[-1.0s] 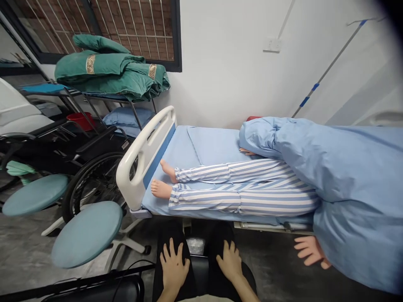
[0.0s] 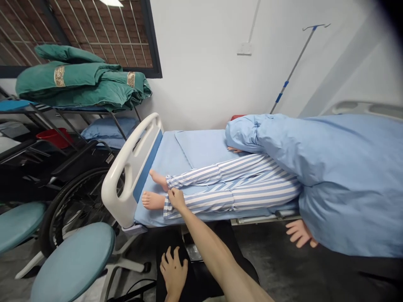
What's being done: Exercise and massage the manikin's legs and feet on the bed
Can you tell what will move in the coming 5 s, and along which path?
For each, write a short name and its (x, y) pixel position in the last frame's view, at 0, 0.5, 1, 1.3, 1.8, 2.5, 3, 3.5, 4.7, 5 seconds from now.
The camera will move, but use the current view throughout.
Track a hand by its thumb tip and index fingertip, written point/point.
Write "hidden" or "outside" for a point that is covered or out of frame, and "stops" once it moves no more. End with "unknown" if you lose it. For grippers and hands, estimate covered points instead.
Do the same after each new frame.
left hand: (180, 258)/(178, 247) (177, 186)/(179, 191) (175, 190)/(177, 195) (183, 192)/(184, 197) unknown
right hand: (171, 190)/(171, 197) (186, 184)/(186, 192) (179, 192)/(177, 198) (192, 184)/(189, 191) (208, 184)/(206, 191) (225, 184)/(223, 190) (241, 183)/(238, 189) (257, 178)/(255, 185) (271, 176)/(267, 183) (270, 175)/(269, 182)

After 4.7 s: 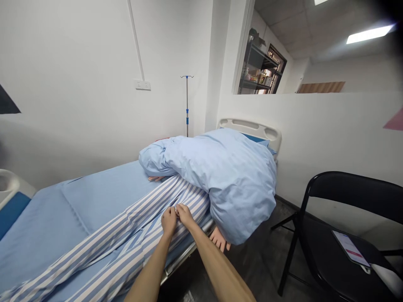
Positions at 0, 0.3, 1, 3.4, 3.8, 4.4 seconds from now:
right hand: (177, 204)/(176, 213) (176, 204)/(178, 212) (183, 196)/(184, 202) outside (40, 293)/outside (43, 291)/outside

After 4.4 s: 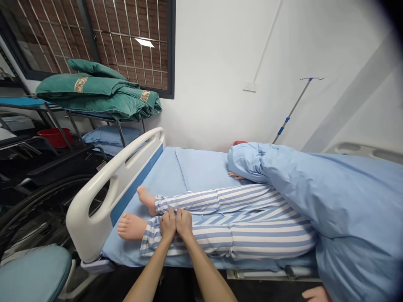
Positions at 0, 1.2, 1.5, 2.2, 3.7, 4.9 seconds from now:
left hand: (171, 208)/(175, 217) (178, 204)/(182, 215) (182, 209)/(186, 219) (186, 208)/(191, 217) (192, 210)/(194, 221) (202, 206)/(202, 216)
right hand: (180, 207)/(175, 217) (188, 207)/(181, 217) (189, 206)/(182, 215) (193, 207)/(187, 218) (198, 209)/(192, 217) (205, 210)/(197, 216)

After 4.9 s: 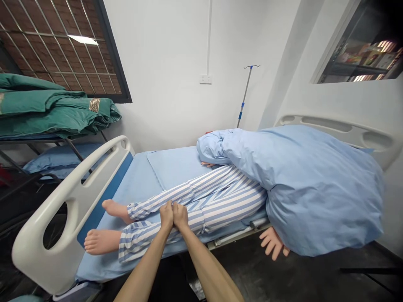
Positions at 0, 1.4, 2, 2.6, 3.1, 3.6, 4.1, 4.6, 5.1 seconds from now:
left hand: (172, 200)/(173, 208) (177, 200)/(181, 209) (175, 191)/(178, 198) (181, 199)/(186, 206) (183, 192)/(186, 200) (183, 202)/(187, 208) (184, 197)/(187, 206) (184, 201)/(188, 211) (184, 196)/(188, 204)
right hand: (175, 202)/(171, 210) (182, 197)/(178, 206) (184, 198)/(179, 206) (185, 195)/(182, 204) (188, 197)/(184, 205) (189, 196)/(186, 206) (190, 197)/(186, 205) (189, 197)/(187, 206) (191, 197)/(190, 206)

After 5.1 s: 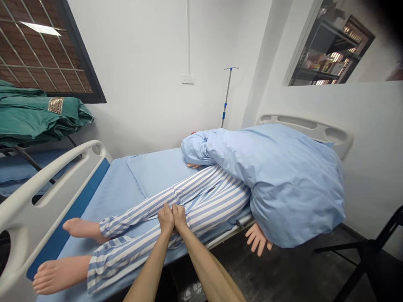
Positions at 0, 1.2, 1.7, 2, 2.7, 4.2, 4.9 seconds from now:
left hand: (167, 204)/(172, 212) (172, 206)/(176, 212) (170, 203)/(173, 212) (173, 205)/(177, 215) (171, 203)/(174, 212) (176, 204)/(181, 212) (179, 202)/(183, 209)
right hand: (175, 204)/(174, 214) (176, 202)/(178, 211) (177, 205)/(175, 214) (177, 204)/(175, 213) (178, 204)/(175, 213) (179, 201)/(178, 210) (183, 200)/(182, 209)

